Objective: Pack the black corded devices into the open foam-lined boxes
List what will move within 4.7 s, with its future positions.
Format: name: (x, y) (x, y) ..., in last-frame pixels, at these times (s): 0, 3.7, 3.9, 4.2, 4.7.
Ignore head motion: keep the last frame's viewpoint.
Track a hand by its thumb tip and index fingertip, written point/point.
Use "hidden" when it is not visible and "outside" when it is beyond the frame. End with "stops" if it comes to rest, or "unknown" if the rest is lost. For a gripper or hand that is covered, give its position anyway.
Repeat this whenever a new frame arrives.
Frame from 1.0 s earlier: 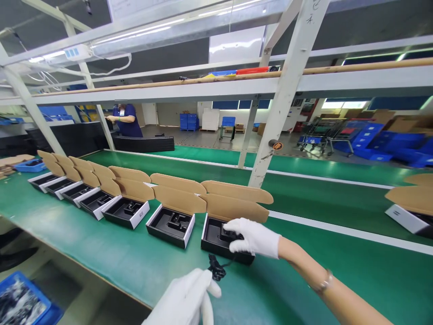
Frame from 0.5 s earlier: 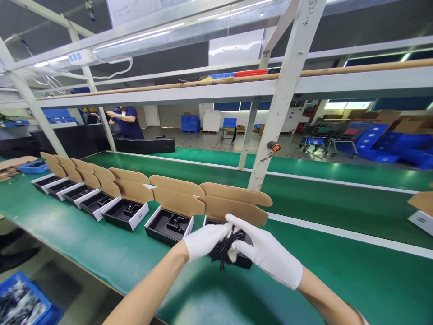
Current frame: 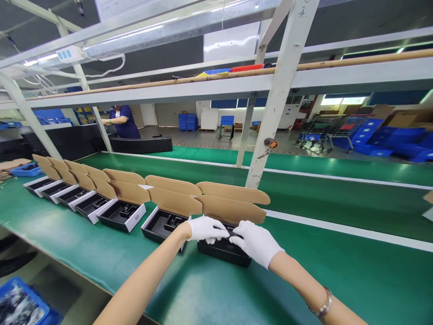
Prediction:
black corded device: hidden hidden hidden (237, 300) outside
open foam-lined box: (229, 229) (392, 209) stops
round orange and black sticker: hidden (270, 145) (273, 145) (246, 307) (241, 319)
right hand: (234, 236)/(236, 239) (267, 145)/(273, 140) (272, 151)/(274, 146) (253, 314)/(241, 303) outside

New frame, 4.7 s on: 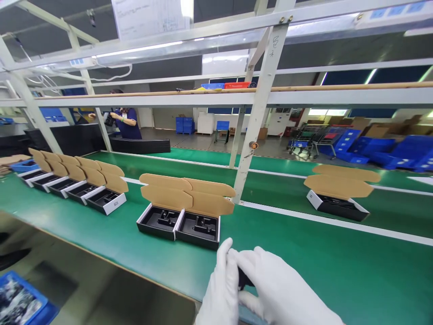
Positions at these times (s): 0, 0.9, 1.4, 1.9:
black corded device: (242, 277) (230, 270) (217, 225) hidden
round orange and black sticker: (225, 259) (216, 269) hidden hidden
left hand: (230, 250)/(231, 244) (204, 250)/(224, 265) unknown
right hand: (245, 282)/(232, 270) (238, 266)/(223, 249) (229, 224)/(222, 221) (236, 257)/(222, 229)

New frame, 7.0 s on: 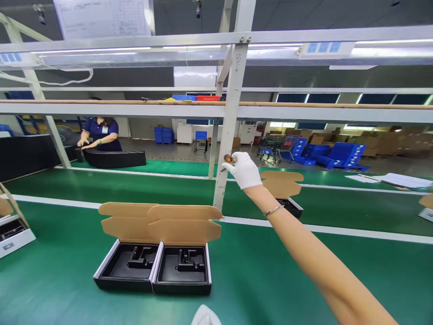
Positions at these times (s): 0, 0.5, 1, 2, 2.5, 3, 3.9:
black corded device: hidden (193, 309) outside outside (199, 256) (203, 267) (212, 266)
round orange and black sticker: (229, 160) (223, 251) outside outside hidden hidden hidden
right hand: (226, 163)/(232, 158) (223, 244)/(221, 241) outside outside/(211, 316) (210, 254)/(205, 249) outside/(190, 283) (223, 273)/(225, 272)

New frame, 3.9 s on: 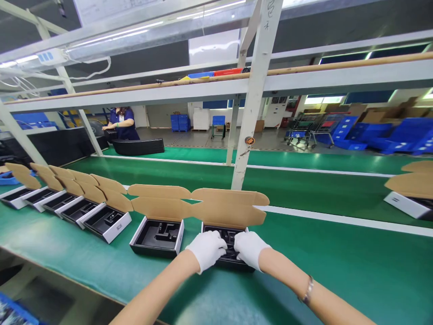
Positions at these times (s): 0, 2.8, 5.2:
left hand: (230, 252)/(225, 252) outside unknown

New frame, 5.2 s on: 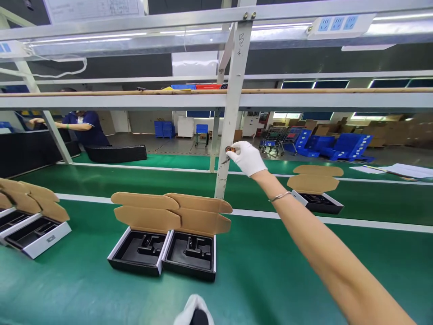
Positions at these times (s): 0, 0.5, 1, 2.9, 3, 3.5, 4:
black corded device: hidden outside outside (214, 251) (211, 268) (226, 247) (214, 255)
open foam-lined box: (194, 240) (194, 240) (194, 240) (194, 240) (194, 240) (194, 240) (222, 241)
round orange and black sticker: (231, 150) outside hidden hidden hidden hidden hidden
right hand: (229, 152)/(232, 147) outside outside (211, 264)/(205, 248) (210, 297)/(191, 250) (225, 244)/(217, 230) (217, 259)/(220, 260)

